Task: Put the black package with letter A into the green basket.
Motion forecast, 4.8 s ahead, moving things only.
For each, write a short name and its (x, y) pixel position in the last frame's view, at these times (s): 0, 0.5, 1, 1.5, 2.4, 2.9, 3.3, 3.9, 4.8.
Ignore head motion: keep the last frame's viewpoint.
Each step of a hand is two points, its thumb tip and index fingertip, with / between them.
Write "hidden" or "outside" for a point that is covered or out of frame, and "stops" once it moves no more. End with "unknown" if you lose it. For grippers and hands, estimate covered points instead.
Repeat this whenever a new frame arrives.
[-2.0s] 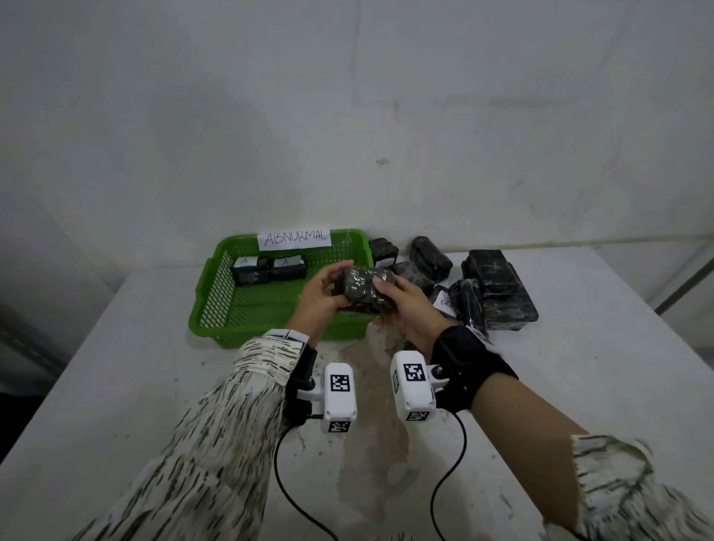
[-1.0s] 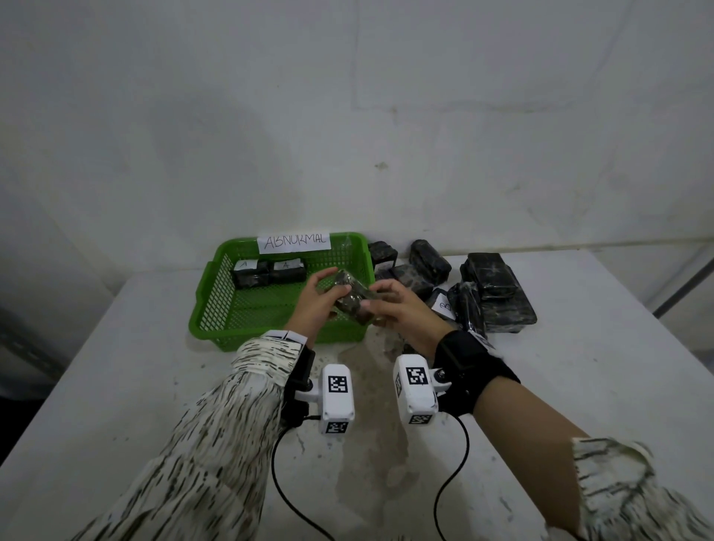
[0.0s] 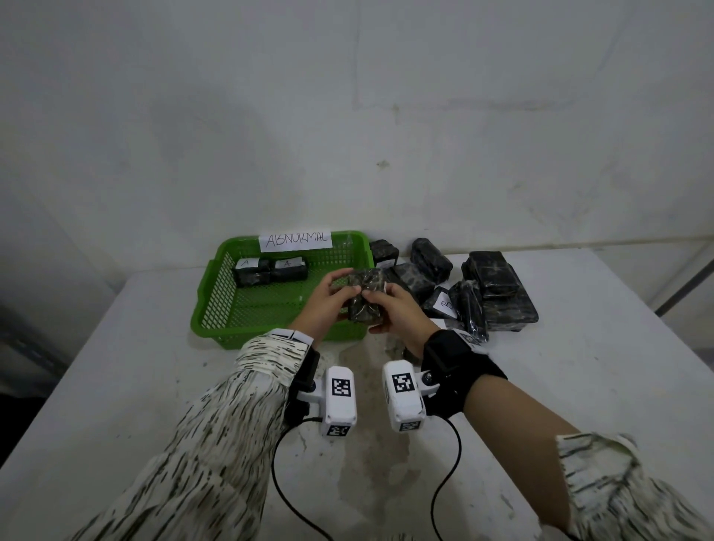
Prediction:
small black package labeled A: (366, 294) (364, 301) (355, 297) (364, 300) (360, 299) (364, 305) (356, 305) (367, 295) (346, 287)
left hand: (358, 289)/(357, 272) (359, 292)/(356, 278) (339, 290)/(340, 284) (364, 287)/(370, 293) (357, 314)/(366, 282) (362, 295)/(357, 287) (336, 265)/(336, 285) (363, 287)/(367, 293) (321, 282)/(322, 278)
right hand: (362, 291)/(368, 288) (363, 295)/(370, 294) (372, 289)/(361, 291) (365, 292)/(383, 276) (363, 296)/(364, 290) (364, 298)/(365, 295) (345, 321)/(352, 265) (369, 280)/(367, 291) (367, 274)/(368, 283)

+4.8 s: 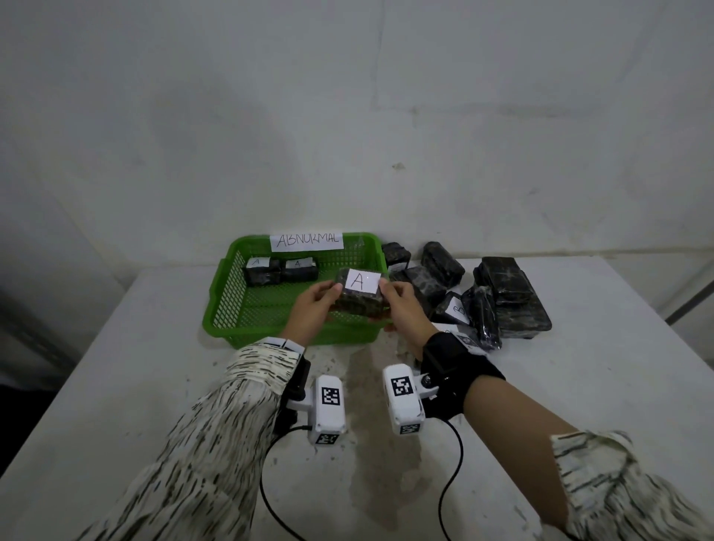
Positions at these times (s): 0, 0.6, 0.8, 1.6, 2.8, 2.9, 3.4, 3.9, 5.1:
small black package labeled A: (361, 291) (340, 260) (335, 262) stops
wide black package labeled A: (425, 283) (425, 283) (425, 283) (425, 283) (425, 283) (422, 279) (431, 270) (409, 297) (390, 309)
left hand: (337, 285)/(337, 281) (231, 266)/(220, 261) (224, 271)/(209, 268) (235, 280)/(213, 264) (394, 298)/(374, 289) (394, 299)/(374, 290) (392, 283)/(382, 281) (394, 282)/(404, 296) (386, 304)/(377, 300)
right hand: (383, 278)/(383, 287) (343, 262)/(348, 268) (338, 261)/(355, 265) (332, 263)/(351, 264) (415, 282)/(439, 284) (411, 285)/(430, 293) (428, 276)/(446, 265) (425, 321)/(419, 295) (384, 316)/(404, 286)

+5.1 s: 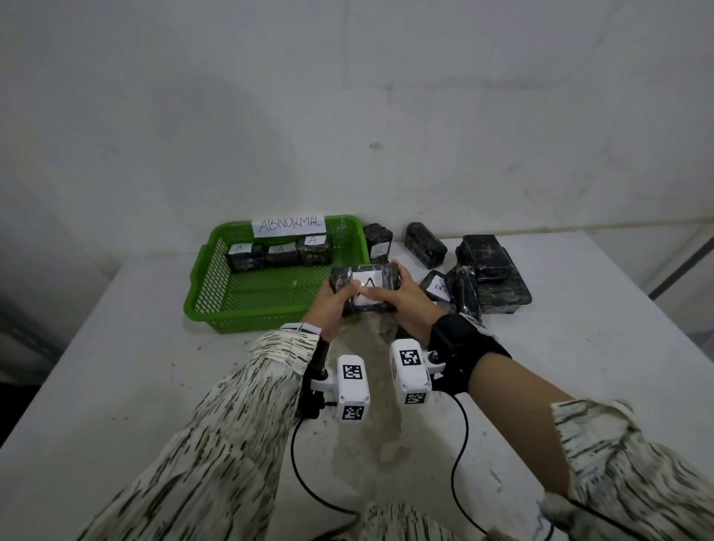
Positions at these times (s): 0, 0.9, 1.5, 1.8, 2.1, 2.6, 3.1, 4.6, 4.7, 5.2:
wide black package labeled A: (366, 287) (359, 290) (367, 290) (361, 298) (363, 297) (365, 300) (363, 301) (367, 288) stops
left hand: (362, 282)/(354, 279) (361, 273)/(329, 254) (360, 281)/(349, 266) (356, 283)/(347, 272) (354, 280)/(340, 266) (355, 275)/(362, 282) (356, 277)/(361, 284) (364, 284)/(348, 273) stops
right hand: (359, 293)/(381, 265) (359, 300)/(362, 301) (368, 279)/(364, 289) (362, 276)/(362, 285) (369, 268)/(367, 283) (362, 292)/(376, 276) (366, 280)/(366, 276) (362, 298)/(372, 267) (362, 299)/(375, 269) (367, 301)/(381, 272)

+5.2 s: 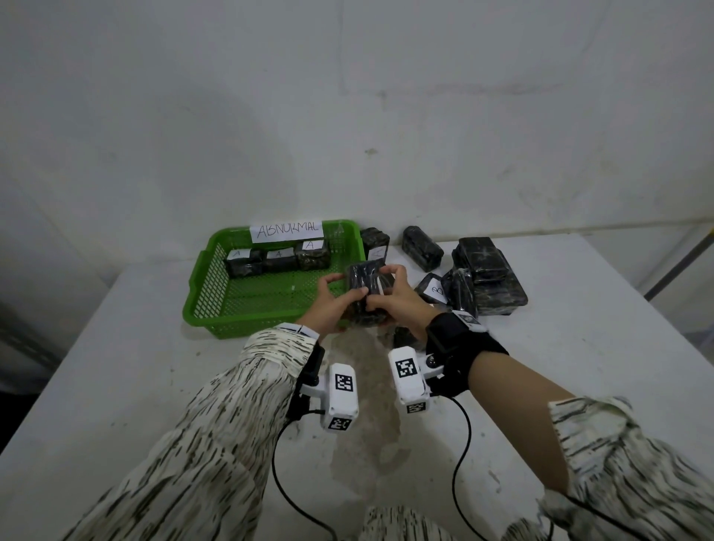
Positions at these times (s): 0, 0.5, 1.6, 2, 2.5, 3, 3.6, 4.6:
wide black package labeled A: (369, 291) (366, 306) (356, 298) (363, 293) (360, 278) (365, 278) (364, 290) (367, 289)
left hand: (370, 289)/(347, 275) (367, 302)/(359, 278) (353, 285)/(354, 289) (362, 274)/(368, 285) (359, 283)/(359, 274) (351, 268)/(369, 282) (354, 282)/(372, 295) (369, 282)/(372, 265)
right hand: (364, 304)/(378, 275) (363, 282)/(372, 271) (366, 277)/(371, 271) (358, 288)/(356, 267) (356, 295)/(365, 261) (355, 294)/(365, 257) (361, 292)/(359, 274) (370, 277)/(370, 272)

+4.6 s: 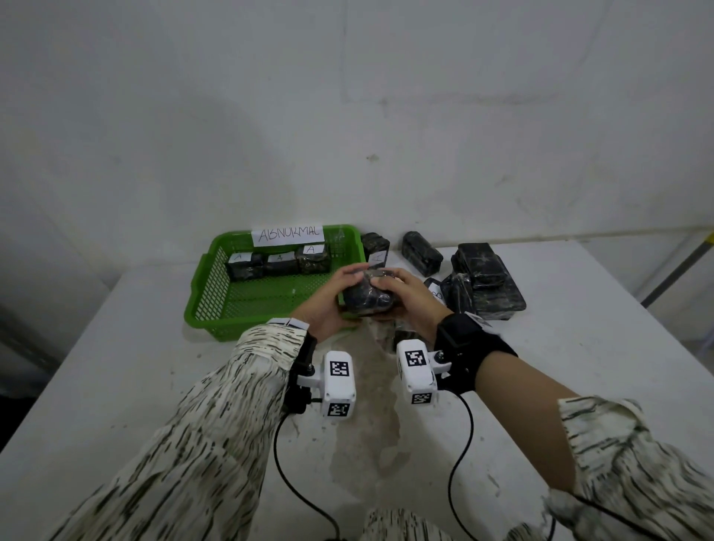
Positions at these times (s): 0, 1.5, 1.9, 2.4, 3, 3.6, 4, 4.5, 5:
wide black package labeled A: (368, 292) (296, 283) (270, 278) (248, 286) stops
black package with red letter A: (375, 248) (375, 248) (375, 248) (375, 248) (375, 248) (375, 248) (371, 248) (388, 244) (361, 297)
left hand: (370, 285)/(373, 269) (269, 255)/(269, 263) (198, 287)/(185, 282) (197, 290)/(192, 280) (275, 279)/(260, 261) (370, 276)/(352, 274) (368, 278)/(352, 275) (362, 262)/(352, 258) (346, 287)/(346, 283)
right hand: (371, 280)/(371, 276) (302, 280)/(305, 281) (268, 271)/(276, 279) (243, 277)/(255, 287) (336, 238)/(339, 232) (397, 258)/(398, 241) (372, 260)/(369, 230) (386, 252)/(399, 235) (368, 297)/(373, 276)

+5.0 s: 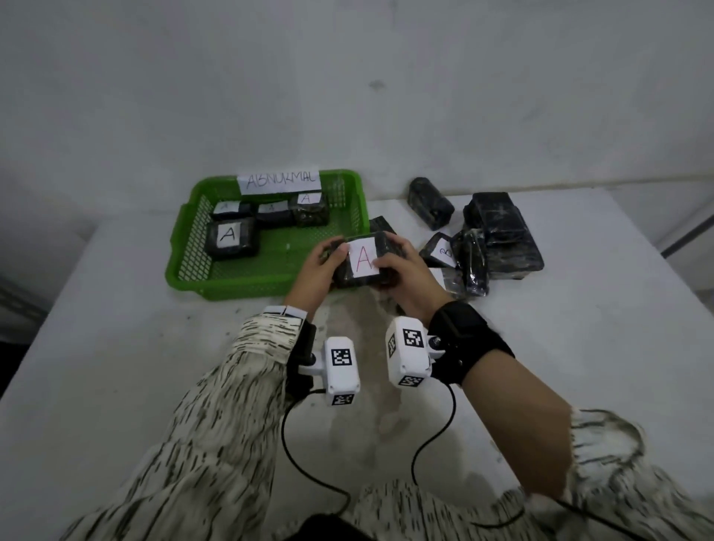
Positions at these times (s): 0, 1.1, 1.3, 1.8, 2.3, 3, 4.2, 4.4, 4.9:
black package with red letter A: (364, 259) (354, 253) (352, 251) (359, 246) (354, 263) (353, 247) (365, 252) (370, 241) (349, 246)
left hand: (346, 247)/(347, 241) (343, 252)/(331, 224) (351, 253)/(333, 219) (333, 222)/(334, 216) (348, 250)/(346, 222) (351, 275)/(353, 207) (362, 251)/(361, 218) (354, 244)/(353, 212) (359, 243)/(351, 213)
right hand: (371, 259)/(377, 234) (356, 253)/(363, 245) (377, 230)/(353, 264) (360, 252)/(367, 232) (361, 253)/(366, 235) (366, 241)/(361, 233) (363, 238)/(366, 241) (392, 216)/(360, 236) (382, 253)/(367, 244)

